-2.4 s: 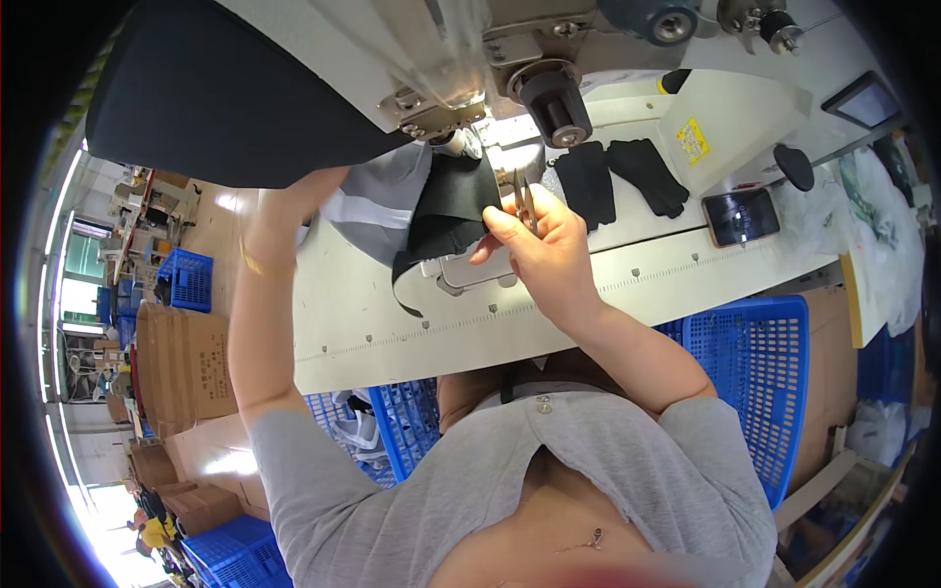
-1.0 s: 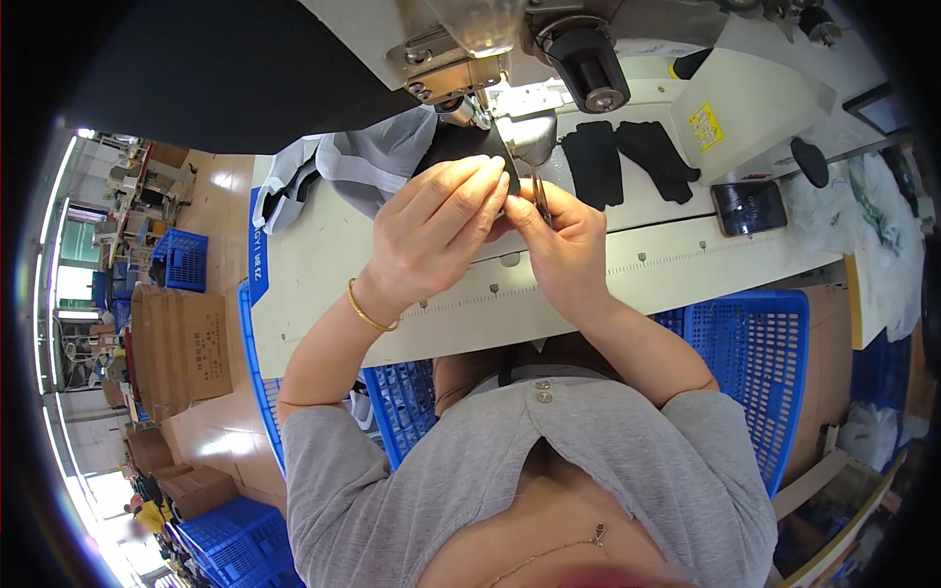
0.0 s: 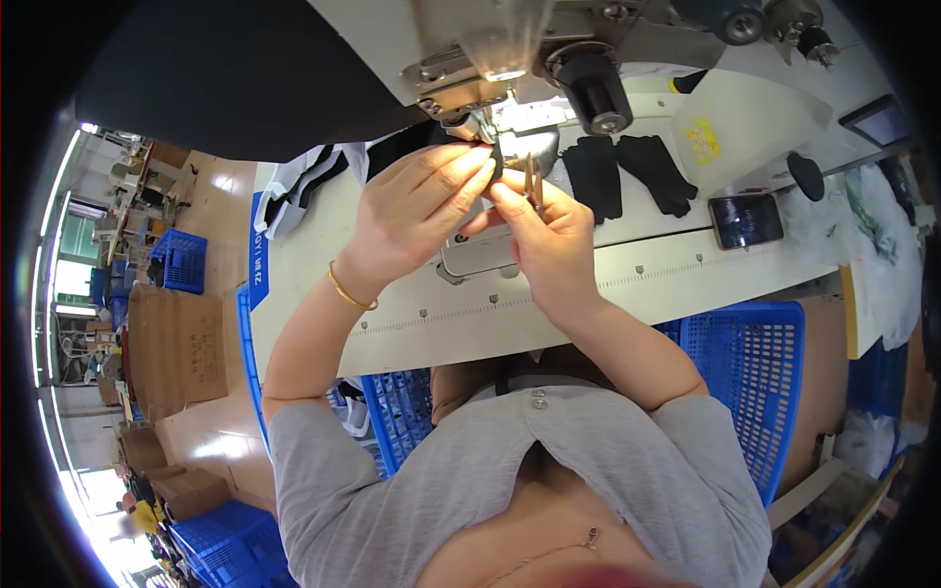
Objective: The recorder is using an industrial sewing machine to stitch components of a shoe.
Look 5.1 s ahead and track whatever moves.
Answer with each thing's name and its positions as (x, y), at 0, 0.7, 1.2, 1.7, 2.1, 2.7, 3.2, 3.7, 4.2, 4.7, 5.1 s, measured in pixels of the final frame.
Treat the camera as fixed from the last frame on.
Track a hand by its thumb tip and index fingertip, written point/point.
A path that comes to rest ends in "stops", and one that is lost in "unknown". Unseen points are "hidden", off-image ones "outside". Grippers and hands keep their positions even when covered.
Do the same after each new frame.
grey and black shoe upper: (390, 151) (389, 142) (389, 143) (453, 145) (406, 188) (467, 323) (494, 310) (498, 327) stops
metal thread snips: (534, 188) (540, 178) (538, 180) (505, 246) (481, 240) (503, 275) (533, 245) (548, 292) (531, 318) (533, 294) (532, 297)
left hand: (465, 206)/(481, 167) (460, 182)/(474, 146) (460, 173)/(469, 144) (442, 149)/(434, 136) (374, 205)/(375, 211) (449, 248)/(435, 227) (479, 280)/(475, 285) (456, 276)/(476, 270) (465, 293)/(461, 292) (468, 287)/(462, 282) (472, 293)/(469, 284)
right hand: (499, 188)/(476, 187) (508, 188)/(484, 166) (505, 187)/(482, 167) (476, 238)/(464, 213) (474, 247)/(463, 216) (475, 287)/(473, 268) (506, 245)/(501, 269) (516, 290)/(491, 282) (512, 307)/(485, 296) (505, 304)/(504, 284) (505, 307)/(504, 287)

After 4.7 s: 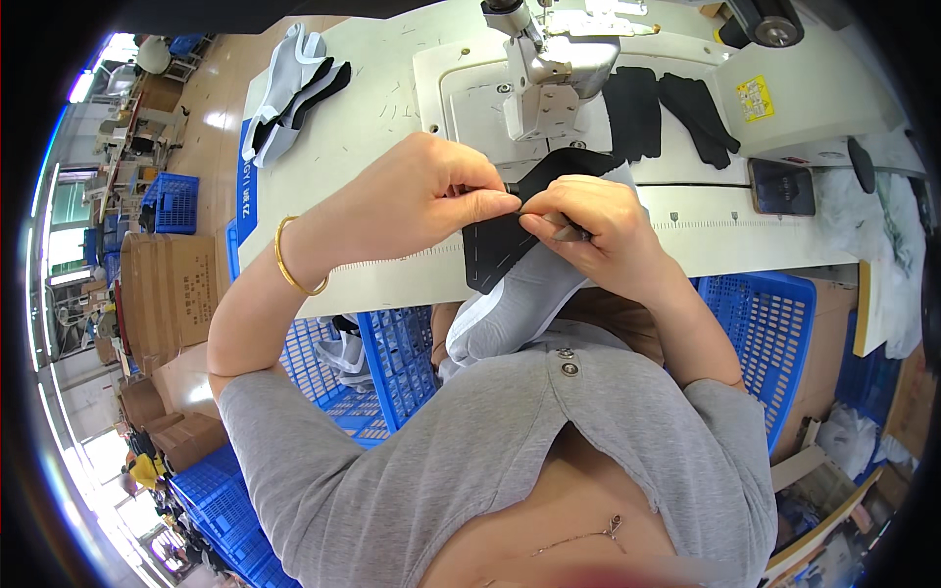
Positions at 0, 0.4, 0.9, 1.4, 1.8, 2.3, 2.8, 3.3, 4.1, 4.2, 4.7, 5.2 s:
grey and black shoe upper: (526, 265) (526, 266) (527, 267) (529, 265) (530, 264) (530, 264) (526, 253) (513, 202) (505, 171) stops
metal thread snips: (568, 229) (567, 234) (568, 236) (577, 231) (579, 230) (582, 231) (596, 217) (623, 138) (624, 109) stops
left hand: (491, 215)/(484, 208) (496, 222)/(493, 212) (491, 222)/(486, 218) (481, 215)/(477, 199) (496, 212)/(491, 204) (493, 211)/(491, 203) (493, 181)/(490, 176) (512, 70)/(514, 68) (493, 54)/(487, 36) (487, 59)/(484, 37) (492, 50)/(497, 28) (488, 43)/(464, 20)
right hand: (534, 238)/(535, 215) (533, 242)/(534, 218) (537, 242)/(539, 218) (545, 236)/(546, 216) (545, 234)/(550, 215) (546, 235)/(551, 216) (549, 217)/(559, 202) (574, 134)/(572, 142) (572, 104)/(570, 113) stops

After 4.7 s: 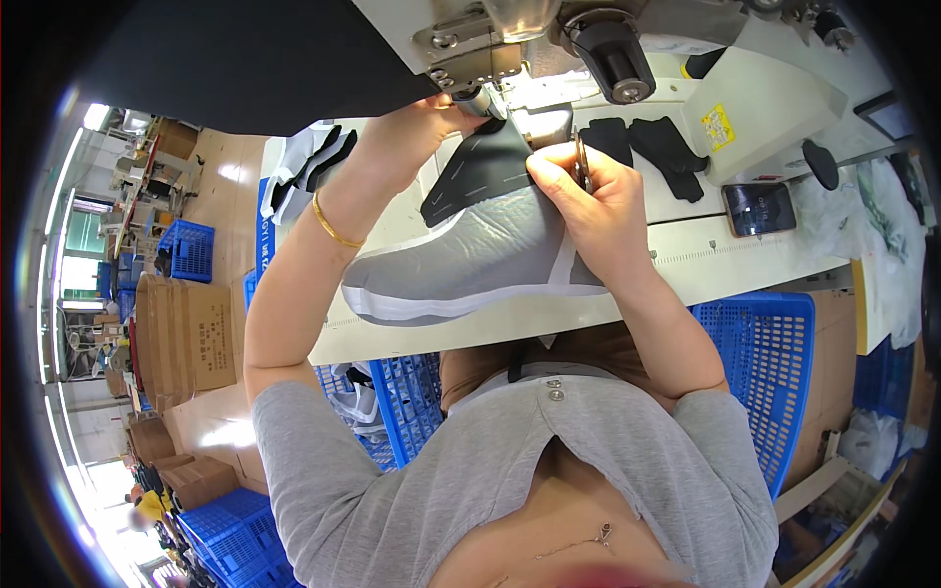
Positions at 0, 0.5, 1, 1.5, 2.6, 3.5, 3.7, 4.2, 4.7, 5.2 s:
grey and black shoe upper: (488, 229) (485, 229) (484, 225) (529, 231) (520, 205) (518, 200) (519, 200) (476, 187) (417, 264) (456, 340)
metal thread snips: (582, 165) (578, 166) (572, 170) (571, 179) (592, 172) (587, 151) (588, 150) (575, 156) (519, 273) (542, 261)
left hand: (472, 123)/(475, 100) (463, 122)/(444, 101) (469, 171)/(449, 180) (510, 205)/(514, 169) (505, 193)/(509, 164) (495, 176)/(502, 144) (503, 175)/(500, 140) (434, 185)/(436, 160) (394, 275)/(394, 244) (496, 275)/(503, 241)
right hand: (537, 166)/(538, 175) (536, 167)/(536, 174) (527, 170)/(529, 178) (528, 178)/(523, 181) (545, 173)/(541, 175) (537, 153)/(531, 152) (538, 151)/(533, 153) (531, 162)/(530, 172) (494, 306)/(482, 267) (514, 269)/(528, 278)

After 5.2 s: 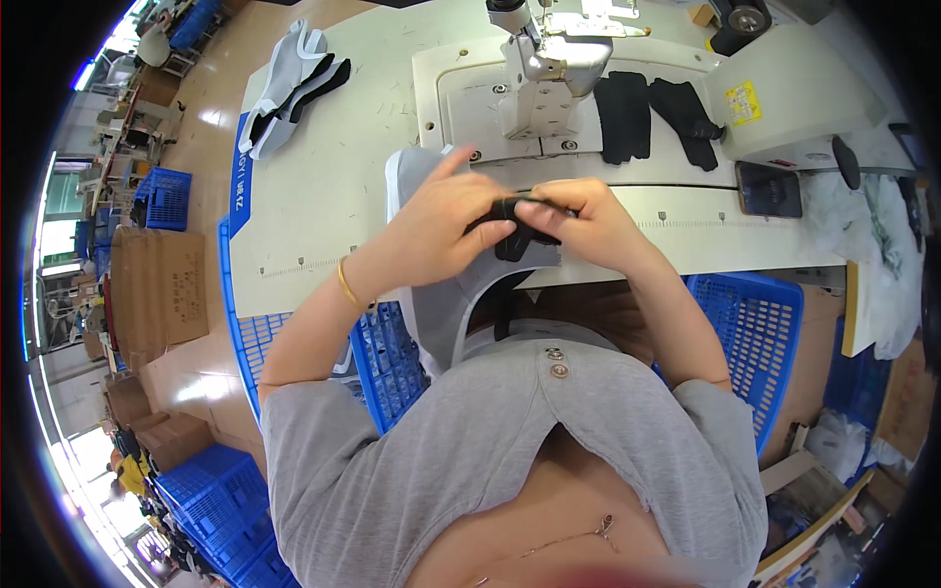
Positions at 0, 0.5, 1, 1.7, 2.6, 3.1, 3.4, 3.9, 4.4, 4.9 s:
grey and black shoe upper: (448, 287) (463, 260) (473, 259) (453, 264) (453, 266) (452, 273) (460, 263) (460, 276) (459, 276) (453, 246)
metal thread snips: (551, 206) (569, 198) (567, 204) (572, 252) (564, 236) (567, 241) (566, 250) (567, 259) (568, 260) (574, 235)
left hand: (498, 217)/(508, 181) (509, 201)/(510, 225) (511, 216)/(517, 207) (501, 226)/(498, 225) (503, 237)/(499, 228) (501, 243)/(502, 235) (468, 215)/(452, 212) (487, 231)/(481, 245) (476, 239)/(477, 222) (468, 203)/(461, 198)
right hand: (521, 212)/(533, 224) (533, 223)/(536, 220) (528, 219)/(526, 228) (553, 249)/(522, 236) (528, 243)/(528, 237) (526, 248)/(527, 236) (530, 246)/(536, 238) (537, 252)/(542, 241) (543, 260)/(541, 241) (534, 234)/(538, 220)

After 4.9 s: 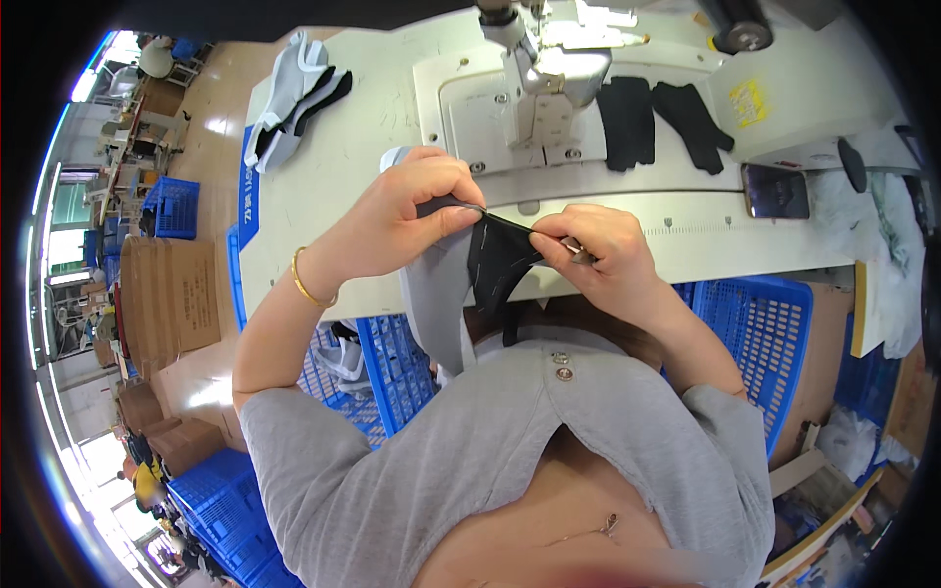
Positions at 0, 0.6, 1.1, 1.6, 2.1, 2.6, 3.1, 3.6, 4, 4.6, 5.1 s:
grey and black shoe upper: (459, 265) (451, 114) (451, 114) (440, 115) (452, 66) (424, 70) (429, 74) (412, 74) (409, 63) (402, 63) (391, 68)
metal thread snips: (578, 251) (619, 132) (620, 128) (612, 128) (610, 129) (596, 145) (594, 146) (596, 135) (577, 133) stops
left hand: (472, 222)/(466, 217) (517, 60)/(532, 76) (482, 64)/(497, 66) (459, 57)/(464, 69) (512, 144)/(534, 100) (494, 125)/(520, 89) (518, 135)/(532, 106) (511, 125)/(529, 96) (502, 108)/(519, 78) (512, 112)/(526, 88) (514, 115)/(542, 77)
right hand: (539, 251)/(542, 237) (560, 115)/(549, 123) (559, 113)/(548, 122) (553, 111)/(541, 124) (554, 112)/(541, 109) (537, 139)/(525, 121) (538, 139)/(522, 123) (537, 125)/(518, 112) (523, 119)/(510, 106) (524, 120)/(509, 112) (526, 117)/(513, 116)

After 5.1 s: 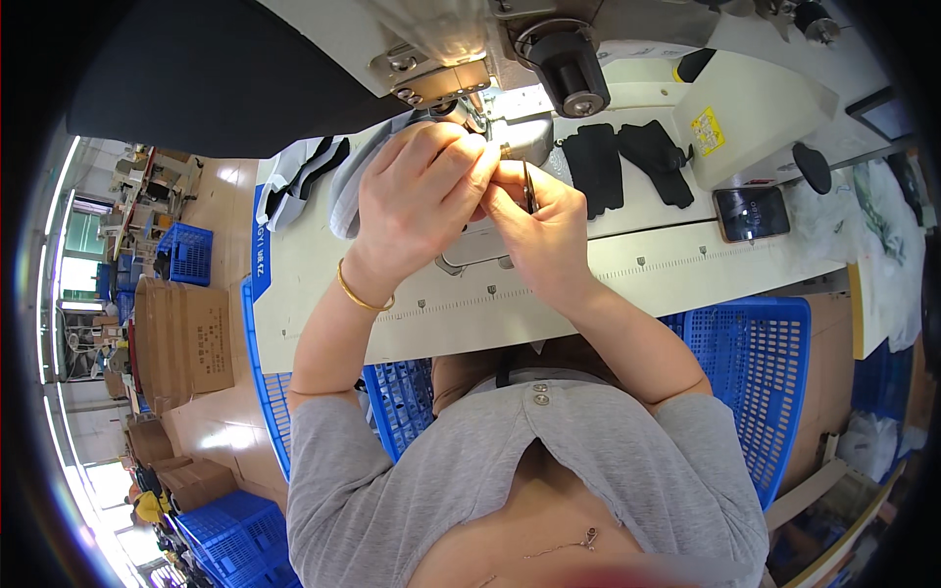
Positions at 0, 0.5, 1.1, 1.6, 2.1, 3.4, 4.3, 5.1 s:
grey and black shoe upper: (368, 150) (365, 151) (372, 152) (370, 156) (372, 155) (450, 332) (449, 323) (458, 321)
metal thread snips: (529, 190) (526, 185) (515, 189) (515, 189) (518, 188) (537, 263) (483, 275) (526, 263)
left hand: (473, 181)/(489, 147) (472, 184)/(481, 150) (465, 184)/(475, 147) (466, 182)/(473, 145) (462, 179)/(468, 145) (469, 274)/(476, 231) (451, 264)/(461, 239) (457, 264)/(468, 230)
right hand: (484, 182)/(474, 181) (482, 181)/(472, 180) (478, 188)/(468, 168) (481, 191)/(469, 168) (486, 188)/(467, 163) (494, 285)/(486, 280) (483, 293)/(496, 268) (515, 258)/(523, 245)

